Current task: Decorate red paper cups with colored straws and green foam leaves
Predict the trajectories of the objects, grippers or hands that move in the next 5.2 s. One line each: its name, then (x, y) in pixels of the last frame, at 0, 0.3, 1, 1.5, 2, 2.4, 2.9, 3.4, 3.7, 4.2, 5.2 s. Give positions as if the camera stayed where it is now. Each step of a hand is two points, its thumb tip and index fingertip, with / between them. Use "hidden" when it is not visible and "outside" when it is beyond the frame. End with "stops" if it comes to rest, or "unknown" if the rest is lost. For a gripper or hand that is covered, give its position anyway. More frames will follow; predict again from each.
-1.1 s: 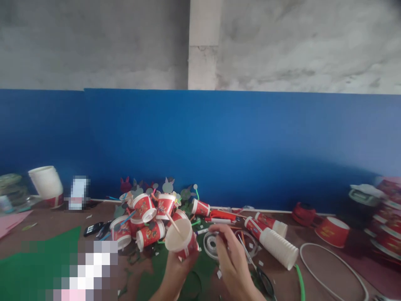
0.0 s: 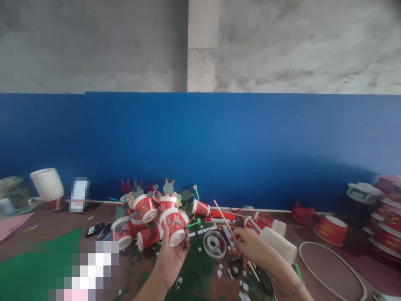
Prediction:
red paper cup: (175, 226) (182, 230) (192, 239) (188, 236) (189, 238) (189, 238) (186, 239) (182, 236) (182, 237) (184, 237) hidden
thin wooden stick: (227, 224) (231, 233) (244, 257) stops
left hand: (171, 224)/(181, 228) (176, 227)/(191, 235) (187, 232)/(199, 243) (186, 235)/(197, 242) (189, 239)/(195, 239) (190, 243)/(193, 238) (189, 239)/(192, 236) (183, 235)/(189, 237) (179, 235)/(186, 235) (186, 236)/(192, 239) unknown
right hand: (237, 240)/(234, 249) (234, 239)/(231, 235) (203, 250)/(200, 246) (203, 258)/(202, 265) (198, 250)/(197, 257) unknown

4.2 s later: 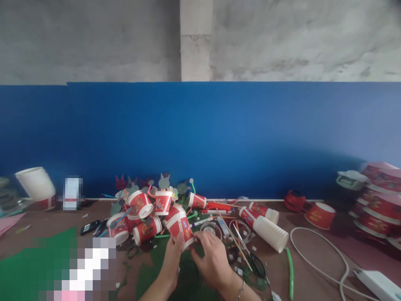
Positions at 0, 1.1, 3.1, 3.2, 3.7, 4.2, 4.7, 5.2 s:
red paper cup: (180, 230) hidden (191, 243) (192, 242) (197, 242) (196, 238) (196, 238) (196, 242)
right hand: (196, 246)/(192, 238) (193, 254)/(187, 253) (198, 265)/(192, 254) (202, 256)/(195, 241) (210, 249)/(205, 250) (202, 254)/(198, 254) (203, 256)/(198, 257) (204, 257)/(199, 259)

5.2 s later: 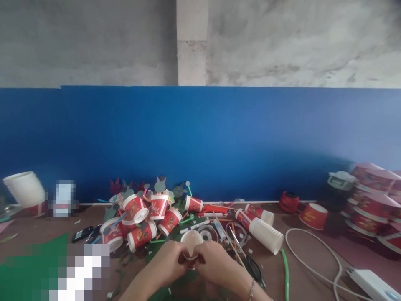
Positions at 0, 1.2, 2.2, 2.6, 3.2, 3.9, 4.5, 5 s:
red paper cup: (192, 246) (198, 252) (189, 249) stops
red cup with green straw and foam leaf: (194, 205) (194, 205) (193, 204) (199, 198) (198, 195) (218, 204) (222, 206) (222, 206)
left hand: (185, 264)/(189, 266) (183, 263)/(190, 267) (175, 249)/(186, 229) (169, 230)/(176, 213) (160, 215)/(163, 219) (162, 212)/(166, 215) stops
right hand: (200, 261)/(195, 264) (207, 237)/(203, 238) (200, 209)/(199, 200) (206, 206)/(202, 196) (204, 203)/(203, 192) (207, 211)/(209, 217) (187, 207)/(188, 202) (186, 209)/(187, 205)

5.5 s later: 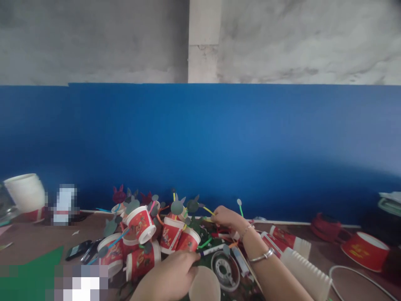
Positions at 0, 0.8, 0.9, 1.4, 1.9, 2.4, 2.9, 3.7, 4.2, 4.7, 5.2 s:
bunch of pink and yellow straws: (210, 212) (216, 213) (216, 213) (175, 231) (170, 228) (173, 231) (194, 239) (231, 294) (227, 286) (227, 295) (231, 300)
left hand: (197, 266)/(205, 260) (189, 237)/(196, 232) (189, 236)/(196, 231) (177, 217)/(180, 220) (169, 216)/(171, 213) (174, 218)/(179, 215) (195, 226)/(201, 224) (236, 272)/(241, 281) (239, 278)/(244, 292) (243, 291)/outside (250, 295)/outside
right hand: (213, 222)/(218, 226) (219, 220)/(219, 227) (220, 219)/(219, 225) (200, 232)/(197, 242) (206, 230)/(206, 227) (213, 229)/(219, 235) (202, 258)/(208, 264) (232, 250)/(241, 279) (227, 265)/(235, 277) (233, 259)/(230, 259) (231, 267)/(235, 267)

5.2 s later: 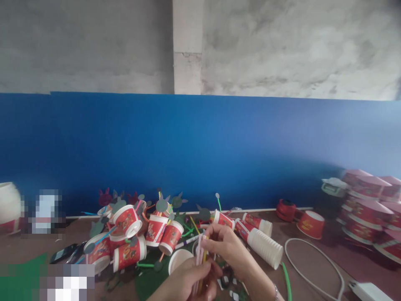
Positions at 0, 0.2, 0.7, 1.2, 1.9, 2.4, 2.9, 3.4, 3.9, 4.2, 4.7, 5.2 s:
bunch of pink and yellow straws: (199, 264) (199, 263) (198, 254) (197, 253) (170, 257) (176, 243) (182, 243) (182, 243) (182, 241) (184, 243) (178, 239) (176, 239)
clear tape roll dispenser: hidden hidden hidden hidden (201, 252) (200, 249) (201, 249) (201, 249) (200, 247) (200, 249) (197, 243) (195, 238)
left hand: (211, 257)/(218, 273) (211, 259)/(217, 276) (205, 242)/(211, 258) (204, 243)/(208, 261) (183, 223)/(183, 237) (191, 233)/(192, 223) (196, 238)/(198, 229) (196, 239)/(198, 236) (195, 242)/(196, 242) (196, 245)/(198, 247) (192, 238)/(193, 235) (192, 236)/(189, 238)
right hand: (199, 239)/(205, 242) (198, 241)/(197, 231) (198, 235)/(197, 238) (199, 235)/(193, 239) (210, 260)/(202, 258) (199, 240)/(195, 243) (203, 243)/(196, 243) (206, 247)/(199, 247) (201, 239)/(194, 246) (206, 246)/(196, 251) (202, 251)/(193, 249) (196, 246)/(192, 244)

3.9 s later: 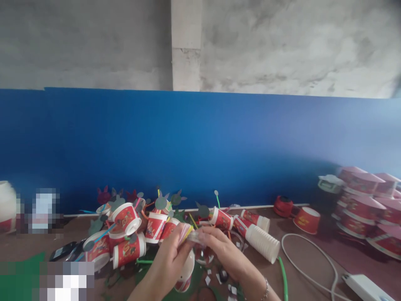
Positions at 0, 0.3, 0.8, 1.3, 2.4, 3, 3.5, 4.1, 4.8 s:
bunch of pink and yellow straws: (182, 238) (184, 240) (178, 236) (175, 236) (174, 237) (175, 238) (190, 245) (196, 247) (192, 244)
clear tape roll dispenser: (199, 243) (199, 245) (196, 239) (195, 235) (196, 244) (201, 253) (201, 253) hidden hidden
left hand: (195, 239)/(195, 239) (195, 242)/(197, 244) (191, 235)/(192, 232) (191, 233)/(188, 235) (189, 233)/(186, 244) (190, 229)/(190, 234) (200, 239)/(198, 253) (202, 245)/(199, 266) (199, 240)/(199, 257)
right hand: (200, 236)/(194, 243) (205, 243)/(195, 248) (201, 247)/(193, 246) (195, 243)/(191, 241) (191, 243)/(189, 234) (202, 237)/(203, 240) (197, 239)/(197, 243) (201, 228)/(201, 233) (194, 239)/(199, 245)

